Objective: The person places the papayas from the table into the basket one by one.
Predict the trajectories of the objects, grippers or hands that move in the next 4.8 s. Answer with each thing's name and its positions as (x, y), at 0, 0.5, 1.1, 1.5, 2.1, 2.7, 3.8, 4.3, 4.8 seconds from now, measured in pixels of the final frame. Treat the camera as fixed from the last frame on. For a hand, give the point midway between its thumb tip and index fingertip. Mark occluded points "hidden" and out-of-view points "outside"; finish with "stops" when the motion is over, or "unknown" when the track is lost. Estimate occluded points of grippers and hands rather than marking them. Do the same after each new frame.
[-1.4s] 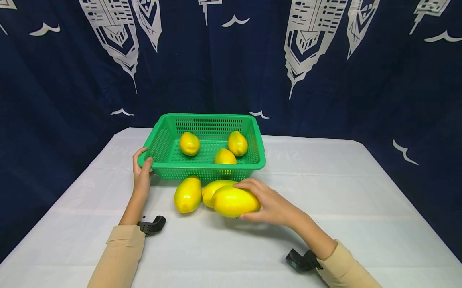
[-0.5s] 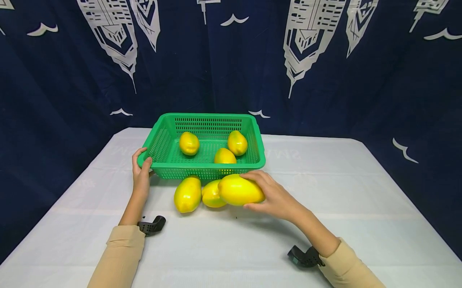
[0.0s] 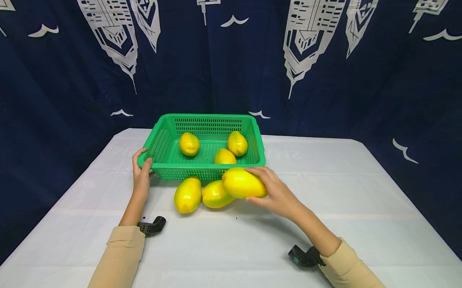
yellow papaya: (244, 183) (248, 178) (253, 173) (256, 171) (259, 168) (259, 168) hidden (261, 165) (262, 164)
right hand: (251, 184) (254, 179) (260, 174) (263, 171) (265, 168) (266, 168) unknown

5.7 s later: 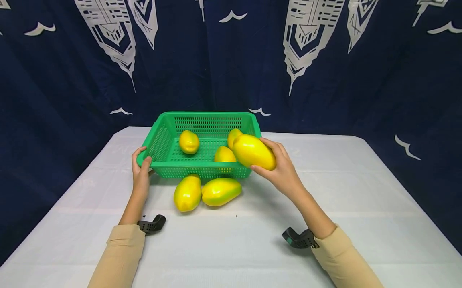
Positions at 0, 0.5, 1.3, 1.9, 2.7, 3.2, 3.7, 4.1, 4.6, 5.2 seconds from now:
yellow papaya: (254, 152) (252, 147) (245, 140) (241, 142) (236, 150) (233, 155) stops
right hand: (261, 152) (259, 147) (253, 138) (248, 140) (245, 148) (248, 147) (251, 151) (247, 156) (242, 164) (236, 173)

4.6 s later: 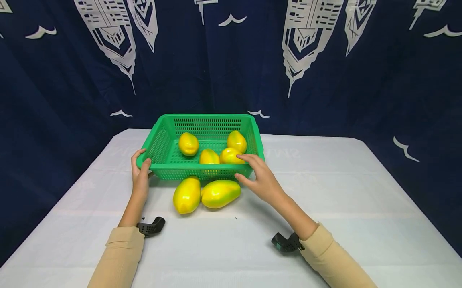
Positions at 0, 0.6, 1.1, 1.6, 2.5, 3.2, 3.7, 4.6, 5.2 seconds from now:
right hand: (241, 166) (235, 175) (231, 182) (230, 185) (229, 191) stops

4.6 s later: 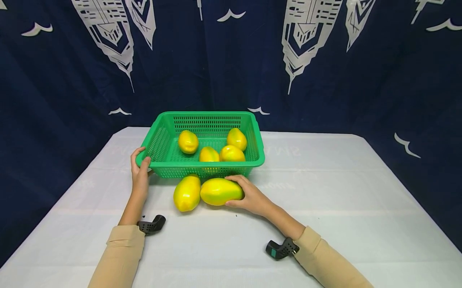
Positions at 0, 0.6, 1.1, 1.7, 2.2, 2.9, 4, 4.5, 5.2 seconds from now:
yellow papaya with green streak: (222, 191) (221, 192) (219, 191) (216, 189) (218, 183) (226, 172) (248, 148) (255, 147) (246, 148)
right hand: (230, 191) (230, 191) (229, 191) (227, 190) (229, 185) (238, 175) (259, 151) (266, 147) (258, 152)

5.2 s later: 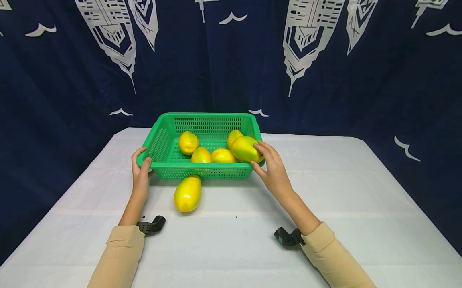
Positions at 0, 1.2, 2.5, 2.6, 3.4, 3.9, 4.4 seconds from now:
right hand: (258, 154) (255, 156) (229, 181) (226, 184) (212, 191) (195, 192) (183, 200)

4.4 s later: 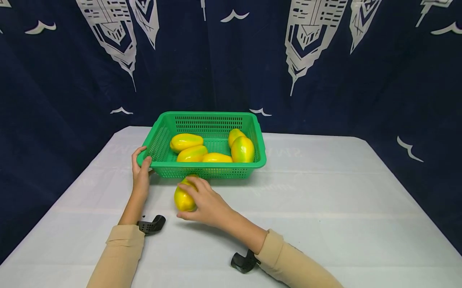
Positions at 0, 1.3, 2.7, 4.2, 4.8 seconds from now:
yellow papaya: (186, 194) (188, 194) (183, 198) (185, 188) (192, 179)
right hand: (183, 200) (189, 199) (187, 202) (190, 190) (197, 180)

